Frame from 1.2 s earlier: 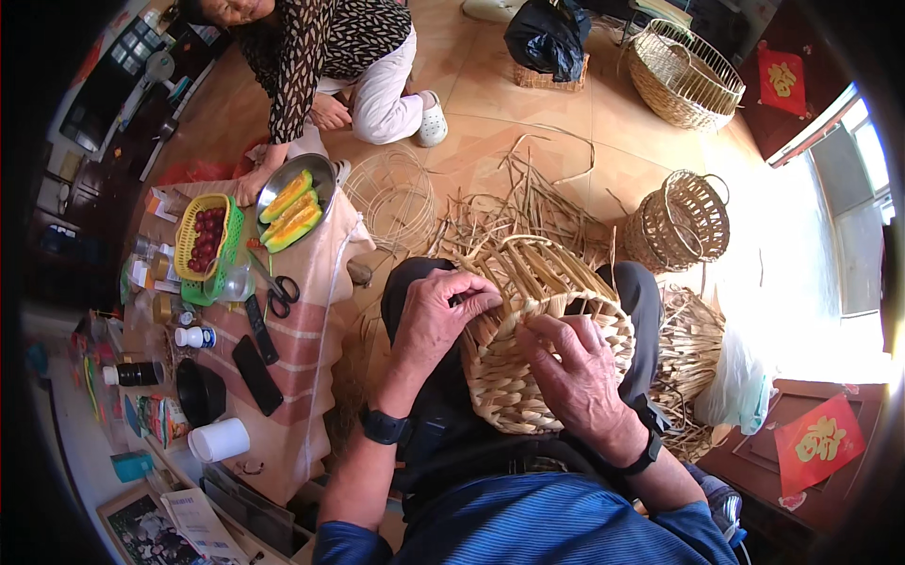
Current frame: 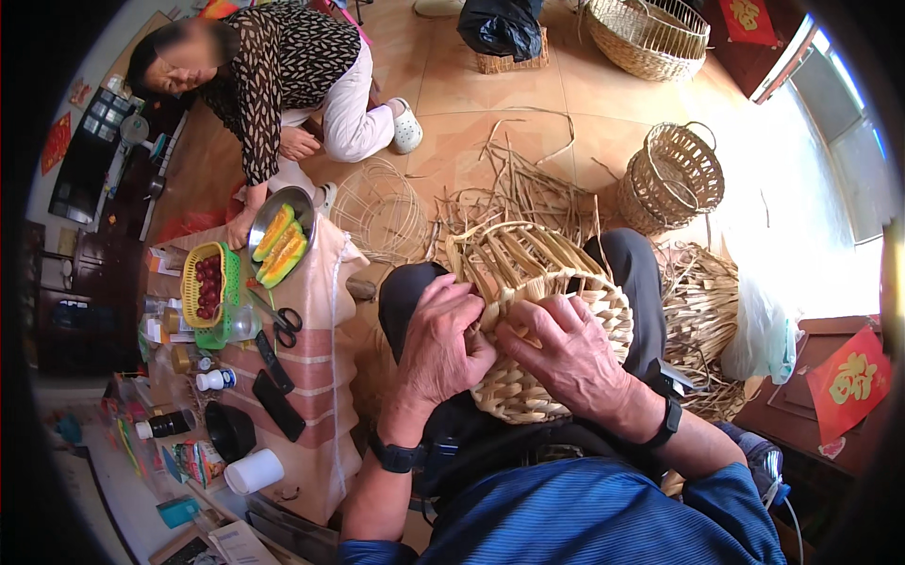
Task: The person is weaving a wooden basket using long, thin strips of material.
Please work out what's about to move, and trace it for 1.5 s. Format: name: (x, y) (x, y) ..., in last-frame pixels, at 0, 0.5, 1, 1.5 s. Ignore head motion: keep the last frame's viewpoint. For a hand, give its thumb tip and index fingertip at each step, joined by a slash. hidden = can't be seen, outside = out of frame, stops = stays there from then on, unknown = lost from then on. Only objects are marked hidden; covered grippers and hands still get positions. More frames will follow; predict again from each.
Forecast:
left hand: (478, 338)/(482, 311) (475, 343)/(467, 320) (477, 347)/(474, 319) (487, 356)/(485, 326)
right hand: (528, 363)/(506, 332) (520, 378)/(496, 343) (533, 377)/(510, 353) (531, 377)/(510, 352)

